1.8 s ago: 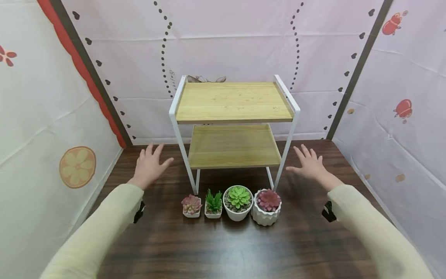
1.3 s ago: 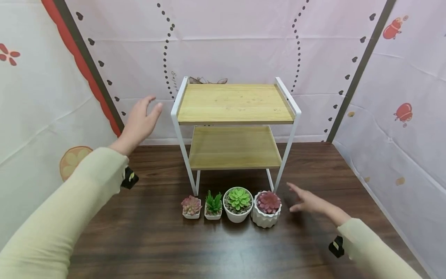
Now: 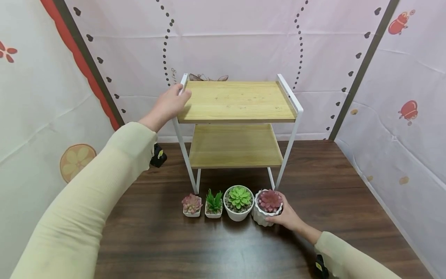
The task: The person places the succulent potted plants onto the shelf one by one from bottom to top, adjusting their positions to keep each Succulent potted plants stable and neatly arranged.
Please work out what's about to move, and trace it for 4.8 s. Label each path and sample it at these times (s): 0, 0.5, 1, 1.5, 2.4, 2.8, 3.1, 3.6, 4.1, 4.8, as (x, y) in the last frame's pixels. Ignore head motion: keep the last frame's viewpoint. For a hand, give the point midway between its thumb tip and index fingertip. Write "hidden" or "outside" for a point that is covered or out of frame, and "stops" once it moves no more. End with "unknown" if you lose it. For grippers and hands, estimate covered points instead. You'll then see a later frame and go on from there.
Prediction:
dark red succulent in ribbed white pot: (268, 208) (267, 207) (268, 205) (274, 194) (237, 157) (228, 148) (221, 145) (209, 143) (206, 144) (205, 144)
right hand: (259, 203) (257, 204) (259, 201) (266, 190) (228, 150) (221, 140) (214, 138) (201, 136) (197, 137) (197, 137)

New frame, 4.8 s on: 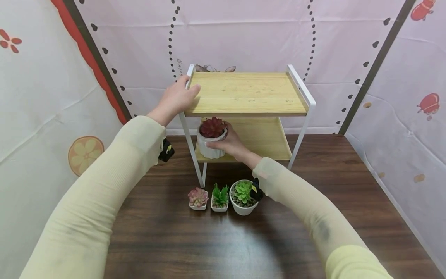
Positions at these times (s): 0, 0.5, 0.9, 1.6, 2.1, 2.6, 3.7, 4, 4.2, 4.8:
green rosette succulent in round white pot: (243, 197) (243, 197) (243, 197) (243, 197) (245, 197) (247, 196) (266, 143) (266, 138) stops
right hand: (203, 131) (209, 131) (231, 141) (241, 198) (239, 195) (242, 193) (260, 138) (261, 133) stops

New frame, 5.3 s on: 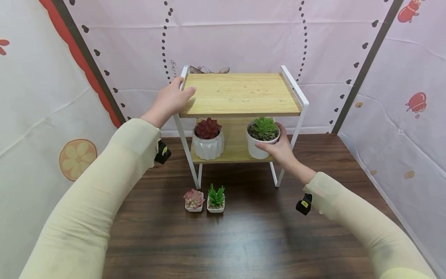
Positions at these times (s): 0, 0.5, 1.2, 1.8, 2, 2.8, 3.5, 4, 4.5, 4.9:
spiky green succulent in square white pot: (216, 200) (216, 200) (216, 200) (216, 200) (216, 200) (216, 200) (216, 200) (218, 199) (230, 184) (247, 148)
right hand: (257, 132) (256, 132) (259, 136) (254, 171) (237, 186) (210, 197) (210, 199) (212, 198) (223, 186) (241, 153)

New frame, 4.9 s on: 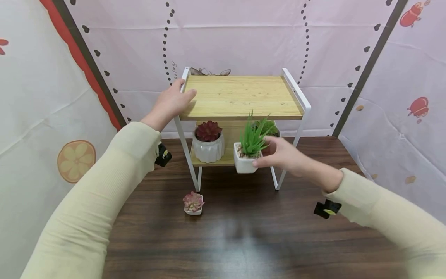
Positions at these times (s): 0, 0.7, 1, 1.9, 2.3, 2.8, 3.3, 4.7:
spiky green succulent in square white pot: (249, 151) (275, 92) (279, 83) stops
right hand: (242, 156) (266, 97) (268, 88) (267, 94) (269, 90) (297, 80) (229, 176) (188, 204)

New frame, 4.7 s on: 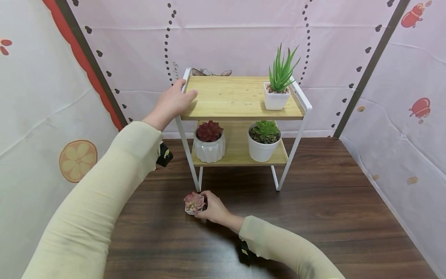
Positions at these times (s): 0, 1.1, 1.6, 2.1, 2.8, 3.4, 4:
pink succulent in square white pot: (194, 203) (198, 204) (204, 187) (213, 146) (207, 89) stops
right hand: (189, 204) (194, 204) (199, 187) (209, 147) (202, 94) stops

